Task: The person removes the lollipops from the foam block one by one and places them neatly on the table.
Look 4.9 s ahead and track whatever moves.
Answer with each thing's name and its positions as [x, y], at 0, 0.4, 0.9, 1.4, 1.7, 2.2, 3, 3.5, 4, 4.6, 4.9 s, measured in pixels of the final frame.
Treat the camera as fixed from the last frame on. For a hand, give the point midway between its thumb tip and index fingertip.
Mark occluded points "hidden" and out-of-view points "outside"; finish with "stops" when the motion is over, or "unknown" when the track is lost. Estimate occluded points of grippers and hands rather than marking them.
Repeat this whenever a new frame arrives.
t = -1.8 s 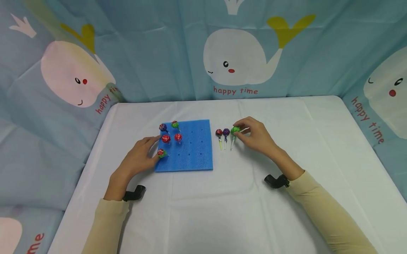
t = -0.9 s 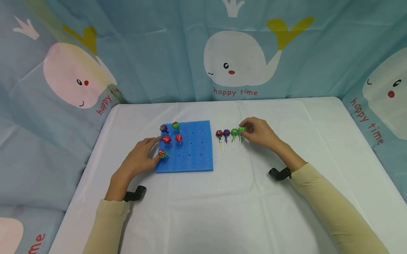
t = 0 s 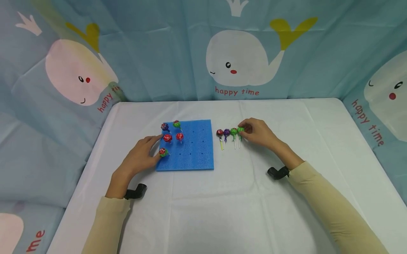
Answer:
right hand: [237, 131] [237, 131] [234, 127] [223, 131] [214, 133] [200, 136] [186, 139] [177, 139] [173, 139] stops

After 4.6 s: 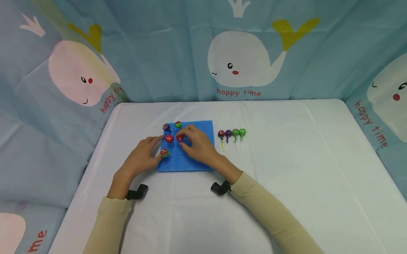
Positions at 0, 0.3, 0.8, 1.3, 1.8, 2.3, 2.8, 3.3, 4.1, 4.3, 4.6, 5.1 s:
pink lollipop: [180, 138] [180, 138] [181, 138] [180, 138] [184, 133] [190, 131] [204, 132] [223, 132] [241, 128] [244, 128] [247, 128] [249, 129]
right hand: [173, 140] [173, 140] [173, 140] [173, 140] [176, 135] [183, 133] [200, 133] [218, 132] [237, 129] [240, 128] [243, 128] [247, 129]

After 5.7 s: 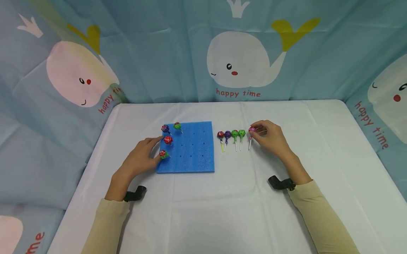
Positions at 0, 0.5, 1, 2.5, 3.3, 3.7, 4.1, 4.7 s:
right hand: [248, 130] [246, 132] [246, 132] [235, 130] [200, 141] [181, 146] [164, 151] [156, 159]

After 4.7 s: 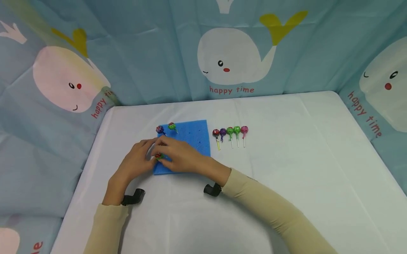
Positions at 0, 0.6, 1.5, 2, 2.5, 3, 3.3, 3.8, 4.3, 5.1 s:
green lollipop: [158, 156] [159, 157] [160, 154] [158, 150] [180, 143] [209, 135] [216, 133] [229, 130] [245, 126] [251, 126]
right hand: [150, 161] [150, 162] [153, 157] [151, 153] [173, 146] [203, 137] [212, 135] [225, 130] [241, 127] [248, 127]

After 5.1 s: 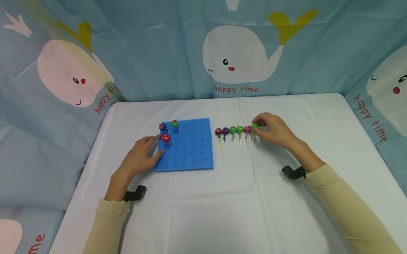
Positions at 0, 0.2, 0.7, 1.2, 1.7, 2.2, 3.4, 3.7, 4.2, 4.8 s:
right hand: [251, 127] [251, 127] [250, 128] [250, 128] [251, 126] [242, 124] [192, 139] [183, 140] [171, 141] [160, 142]

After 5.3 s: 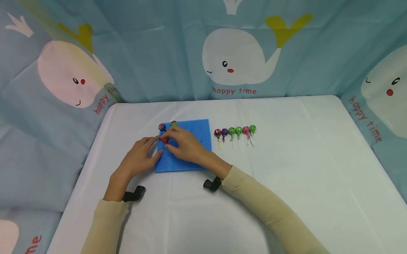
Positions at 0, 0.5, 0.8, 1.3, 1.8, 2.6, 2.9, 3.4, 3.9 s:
red lollipop: [165, 139] [165, 140] [165, 140] [165, 138] [175, 136] [201, 130] [213, 130] [224, 131] [235, 130]
right hand: [158, 143] [156, 142] [156, 141] [157, 140] [167, 139] [194, 133] [206, 133] [219, 133] [231, 131]

